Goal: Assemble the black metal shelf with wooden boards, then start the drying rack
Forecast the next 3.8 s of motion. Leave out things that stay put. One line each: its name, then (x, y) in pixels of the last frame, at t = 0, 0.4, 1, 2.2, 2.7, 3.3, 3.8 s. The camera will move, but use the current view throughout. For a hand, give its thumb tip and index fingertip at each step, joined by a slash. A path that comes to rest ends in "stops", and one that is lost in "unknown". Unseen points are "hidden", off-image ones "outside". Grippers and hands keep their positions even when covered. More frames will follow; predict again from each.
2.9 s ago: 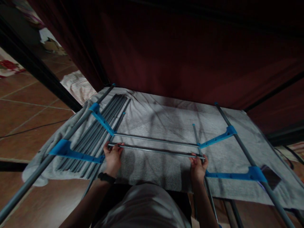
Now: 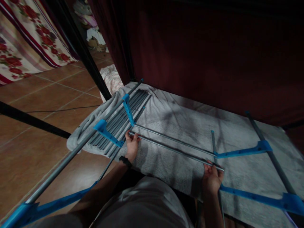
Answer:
left hand: (137, 134)/(130, 130) (139, 134)/(132, 130) (150, 136)/(147, 136) (166, 148)/(164, 147) stops
right hand: (212, 165)/(217, 167) (212, 166)/(213, 166) (198, 162)/(199, 161) (185, 157)/(186, 159) stops

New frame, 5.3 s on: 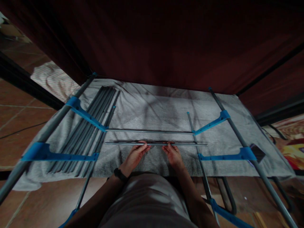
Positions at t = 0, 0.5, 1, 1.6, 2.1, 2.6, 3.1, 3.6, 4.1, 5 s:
gray metal rod: (157, 144) (156, 144) (154, 144) (151, 143) (151, 143) (141, 130) (157, 93) (158, 137) (146, 143) (149, 145)
left hand: (148, 145)/(146, 145) (148, 146)/(146, 143) (147, 144)/(145, 144) (144, 143)/(141, 143) (148, 144)/(146, 142) (159, 139)/(158, 130) (151, 134)/(151, 123) (149, 141)/(155, 136) (143, 146)/(149, 143) (131, 146)/(135, 144)

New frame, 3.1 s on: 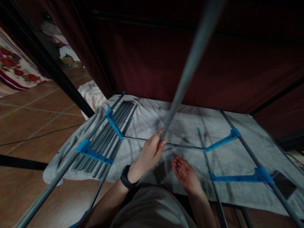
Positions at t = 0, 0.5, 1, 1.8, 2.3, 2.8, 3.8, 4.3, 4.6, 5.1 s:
gray metal rod: (173, 109) (170, 147) (157, 153) (159, 156) (161, 156) (164, 157) (163, 156) stops
left hand: (167, 142)/(166, 133) (161, 150)/(167, 146) (154, 155)/(160, 153) (143, 154)/(146, 153) (134, 152)/(138, 152) (127, 153)/(131, 151) (125, 145)/(120, 146) (136, 149)/(134, 149) (142, 151)/(141, 151) (140, 150)/(139, 151)
right hand: (178, 160)/(178, 158) (186, 160)/(186, 158) (190, 160)/(191, 160) (197, 160)/(197, 163) (199, 162)/(198, 161) (197, 169)/(194, 167) (196, 168)/(193, 160) (195, 168)/(191, 161) unknown

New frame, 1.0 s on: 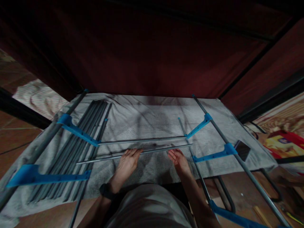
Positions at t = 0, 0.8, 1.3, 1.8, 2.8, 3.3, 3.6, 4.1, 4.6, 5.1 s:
gray metal rod: (142, 153) (144, 154) (146, 154) (149, 155) (148, 154) (147, 155) (147, 155) (146, 154) stops
left hand: (138, 156)/(144, 152) (126, 158)/(130, 155) (115, 158)/(120, 157) (107, 161)/(111, 157) (102, 154)/(95, 156) (117, 154)/(114, 155) (125, 154)/(122, 155) (122, 154)/(121, 155) (120, 157)/(117, 154) (112, 155)/(113, 155)
right hand: (174, 151)/(176, 150) (180, 150)/(181, 151) (183, 150)/(181, 150) (182, 157)/(179, 156) (180, 156)/(177, 150) (180, 156)/(176, 151) unknown

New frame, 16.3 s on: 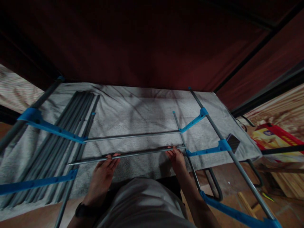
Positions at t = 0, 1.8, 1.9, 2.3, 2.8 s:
gray metal rod: (136, 154) (140, 155) (141, 155) stops
left hand: (112, 157)/(109, 159) (104, 157)/(105, 161) (101, 157)/(103, 160) (102, 158)/(103, 161) (113, 158)/(112, 160)

